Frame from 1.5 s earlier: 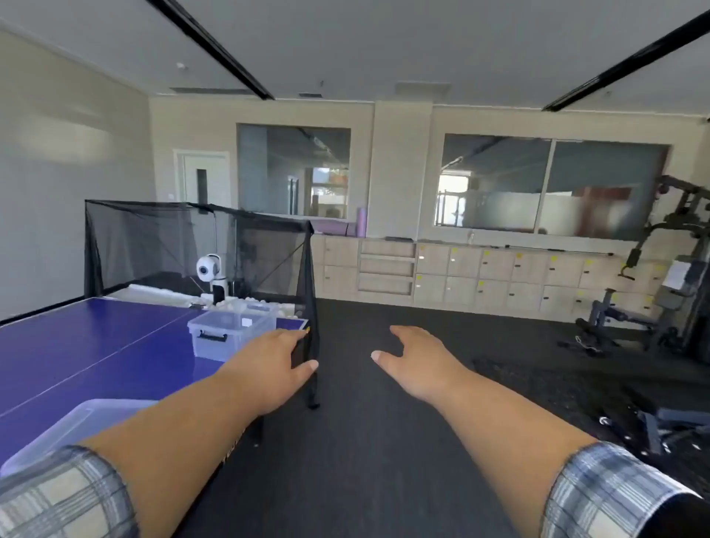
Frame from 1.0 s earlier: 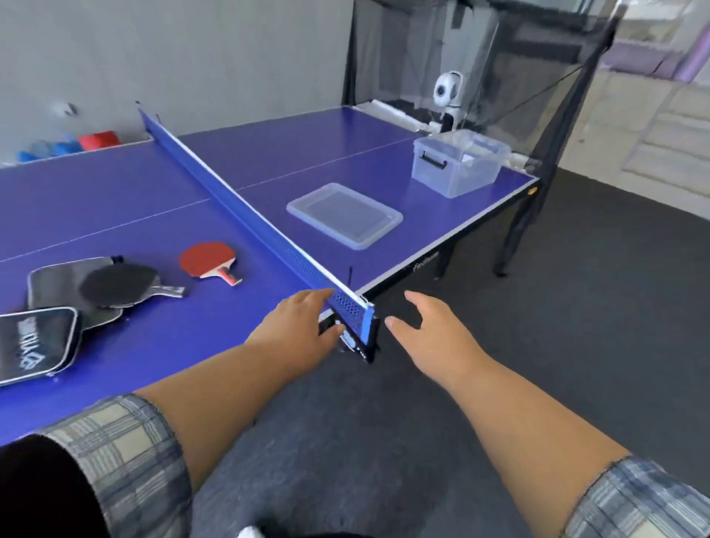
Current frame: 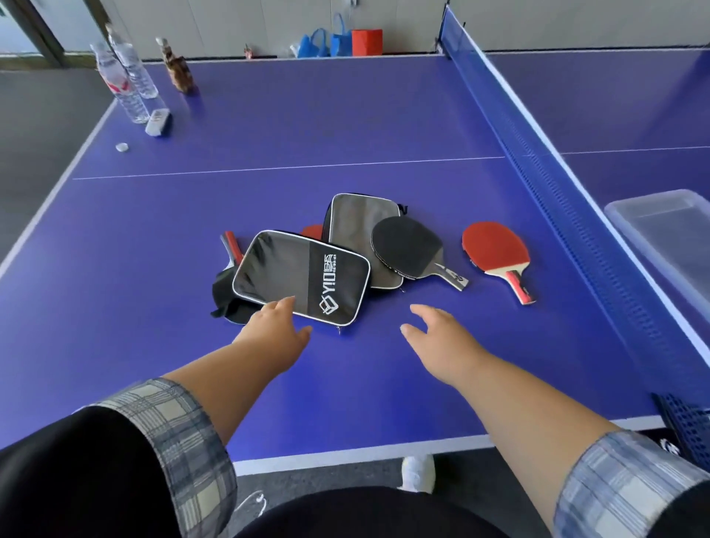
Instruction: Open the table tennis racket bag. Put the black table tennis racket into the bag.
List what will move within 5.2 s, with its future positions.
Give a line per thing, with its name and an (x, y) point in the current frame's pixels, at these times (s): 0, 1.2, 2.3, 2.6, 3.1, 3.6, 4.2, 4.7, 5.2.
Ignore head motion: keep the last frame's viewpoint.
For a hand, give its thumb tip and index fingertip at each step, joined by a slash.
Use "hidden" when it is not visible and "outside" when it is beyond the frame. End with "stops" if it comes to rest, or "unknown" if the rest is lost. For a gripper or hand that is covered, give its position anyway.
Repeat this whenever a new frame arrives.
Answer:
black racket bag with clear window and logo: (302, 277) (330, 308) (370, 345) (354, 357) (316, 365) (313, 359) (310, 352) stops
left hand: (308, 326)/(288, 295) (267, 309)/(266, 291) (392, 321)/(366, 286) (336, 350)/(323, 294) (220, 393)/(252, 341) (301, 427)/(327, 382) (403, 341)/(402, 303) (417, 325)/(413, 295) (398, 276)/(364, 269)
right hand: (403, 322)/(412, 302) (371, 324)/(387, 315) (388, 396)/(391, 391) (301, 423)/(299, 386) (280, 450)/(301, 392) (323, 429)/(334, 391) (452, 339)/(460, 318) (448, 286)/(453, 271) (435, 294)/(437, 295)

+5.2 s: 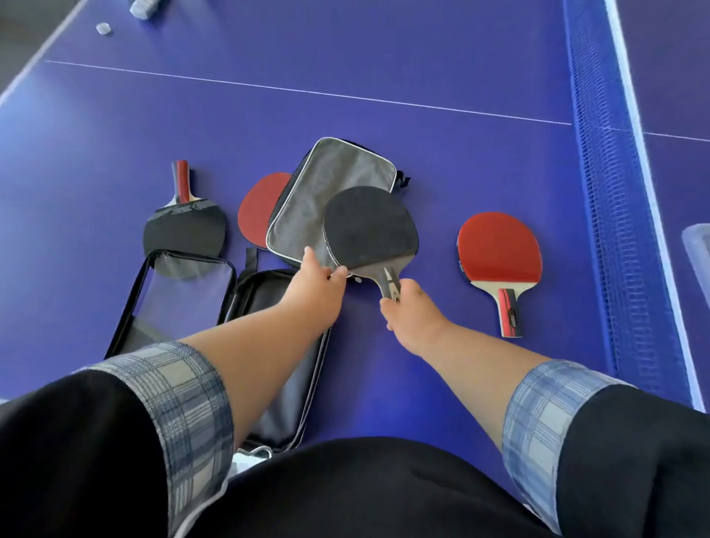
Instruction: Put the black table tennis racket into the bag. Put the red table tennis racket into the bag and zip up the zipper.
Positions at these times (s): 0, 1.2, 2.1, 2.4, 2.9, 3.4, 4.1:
black racket with gray handle: (371, 233) (250, 340) (239, 398) stops
red racket with red and black handle: (499, 253) (499, 253) (499, 253) (500, 255) (491, 255) (479, 256) (293, 289)
left hand: (341, 268)/(308, 247) (238, 353)/(236, 353) (263, 320)/(259, 302) (403, 312)/(400, 290) (475, 273)/(461, 251) (446, 267)/(452, 254) (238, 298)/(244, 280)
right hand: (385, 300)/(390, 301) (286, 362)/(330, 343) (380, 331)/(394, 313) (519, 311)/(518, 324) (560, 262)/(564, 254) (523, 268)/(516, 264) (321, 309)/(328, 291)

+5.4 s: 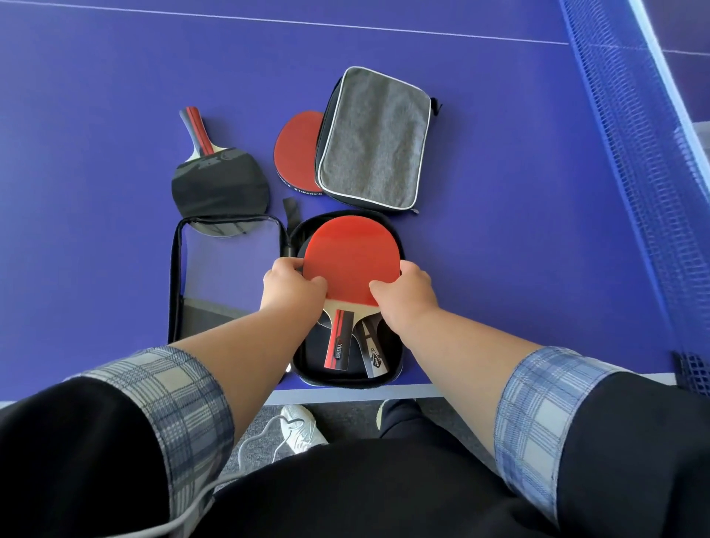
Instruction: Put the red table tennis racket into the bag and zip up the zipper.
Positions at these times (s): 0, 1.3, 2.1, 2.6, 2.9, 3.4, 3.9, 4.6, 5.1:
black racket bag with clear window and logo: (288, 297) (276, 290) (353, 297) (350, 292) (349, 292) (342, 284) (318, 277) (323, 279) (332, 278)
left hand: (312, 282)/(309, 264) (181, 305)/(190, 309) (308, 306)/(326, 284) (277, 345)/(293, 332) (285, 361)/(294, 348) (261, 329)/(262, 333) (235, 332)/(232, 347) (317, 372)/(313, 378) (304, 352)/(315, 344)
right hand: (377, 281)/(389, 269) (168, 365)/(205, 316) (397, 343)/(400, 353) (363, 339)/(353, 292) (323, 313)/(298, 284) (302, 308)/(284, 271) (267, 329)/(252, 289) (332, 360)/(342, 382) (327, 369)/(322, 384)

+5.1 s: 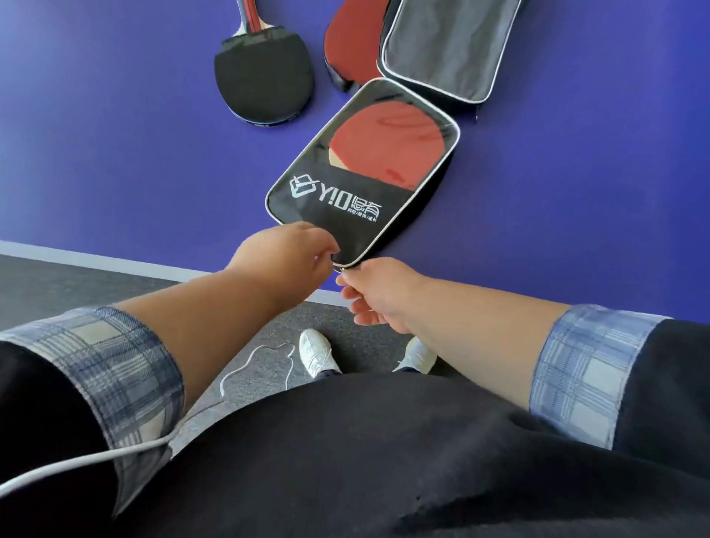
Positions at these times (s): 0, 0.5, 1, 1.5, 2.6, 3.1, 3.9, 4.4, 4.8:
black racket bag with clear window and logo: (364, 172) (367, 172) (369, 177) (371, 194) (358, 200) (348, 208) (343, 217) (463, 179) (658, 187)
red racket with red and black handle: (386, 145) (386, 145) (386, 145) (406, 170) (402, 198) (399, 205) (379, 209) (512, 145) (687, 138)
left hand: (324, 246)/(336, 244) (377, 250)/(387, 203) (361, 268)/(362, 223) (418, 236)/(413, 217) (414, 222)/(410, 209) (408, 214)/(428, 184) (366, 175)/(348, 172) (487, 97)/(463, 105) (627, 128)/(608, 112)
right hand: (345, 272)/(338, 285) (413, 258)/(412, 269) (461, 205)/(455, 209) (455, 230)/(460, 237) (465, 164)/(459, 177) (420, 135)/(416, 143) (406, 234)/(408, 237) (548, 158)/(525, 189) (696, 161)/outside

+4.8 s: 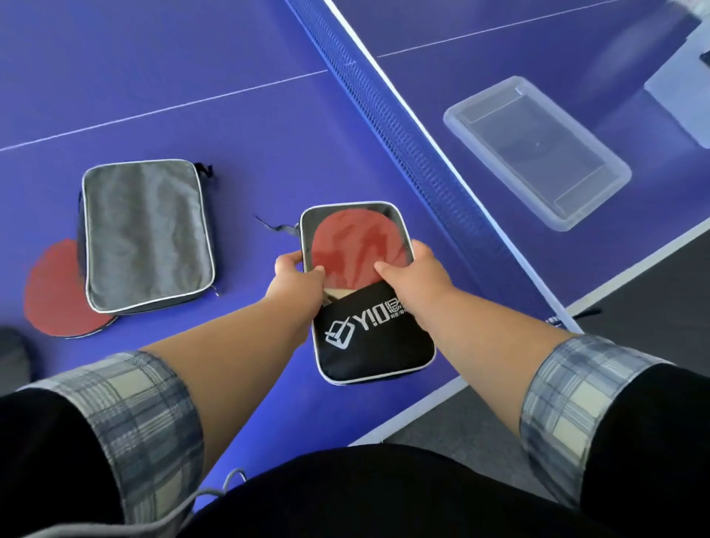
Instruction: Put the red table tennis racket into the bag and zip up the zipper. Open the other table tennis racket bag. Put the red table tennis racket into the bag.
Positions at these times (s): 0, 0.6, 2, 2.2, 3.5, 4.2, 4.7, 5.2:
black racket bag with clear window and logo: (364, 292) (406, 260) stops
gray racket bag with white piping: (148, 235) (148, 235) (156, 272) (163, 315) (140, 380) (208, 367) stops
red racket with red and black handle: (357, 251) (389, 234) (398, 227) stops
red racket with gray handle: (60, 288) (60, 288) (60, 288) (60, 288) (60, 288) (60, 288) (60, 288) (46, 241)
left hand: (316, 264)/(302, 253) (376, 268)/(350, 250) (125, 352)/(114, 331) (137, 407)/(120, 381) (235, 439)/(219, 355) (251, 377)/(253, 343) (48, 311)/(23, 292) (19, 271)/outside
right hand: (374, 261)/(401, 245) (406, 253)/(420, 211) (206, 313)/(208, 297) (223, 348)/(226, 331) (187, 366)/(229, 303) (256, 371)/(249, 341) (135, 266)/(125, 266) (80, 229)/(87, 224)

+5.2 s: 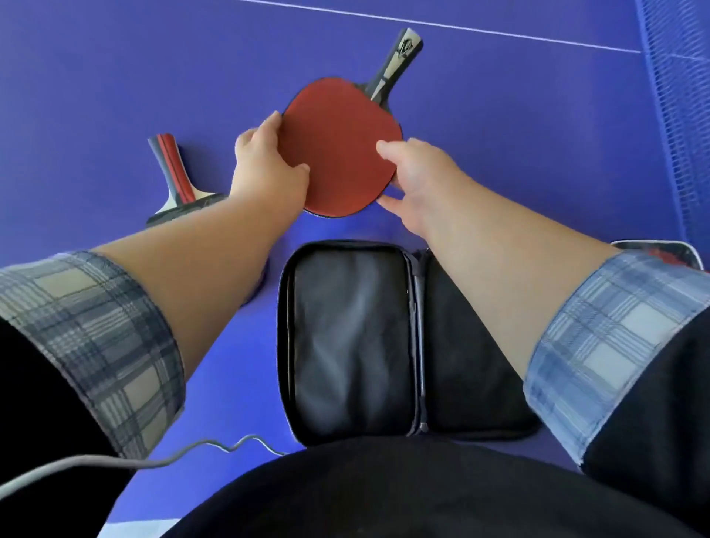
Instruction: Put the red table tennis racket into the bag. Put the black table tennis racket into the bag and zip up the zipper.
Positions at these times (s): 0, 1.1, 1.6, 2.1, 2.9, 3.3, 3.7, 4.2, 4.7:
red racket with gray handle: (338, 145) (420, 347) (354, 326) (350, 309) (348, 307) (344, 306) (338, 305) (327, 323) (327, 323)
black racket with red striped handle: (189, 206) (189, 206) (189, 206) (189, 206) (189, 206) (189, 206) (189, 206) (211, 248) (242, 248)
left hand: (301, 165)/(270, 114) (401, 267)/(370, 238) (320, 301)/(297, 260) (310, 306)/(313, 287) (306, 320)/(287, 283) (311, 314)/(286, 280) (308, 313)/(283, 285) (165, 290)/(157, 278) (183, 275)/(161, 227)
right hand: (377, 149)/(381, 144) (510, 424)/(494, 405) (366, 411)/(369, 408) (360, 406)/(372, 403) (351, 408)/(396, 347) (354, 384)/(394, 334) (327, 347)/(346, 297) (218, 234)/(249, 199) (272, 251)/(286, 241)

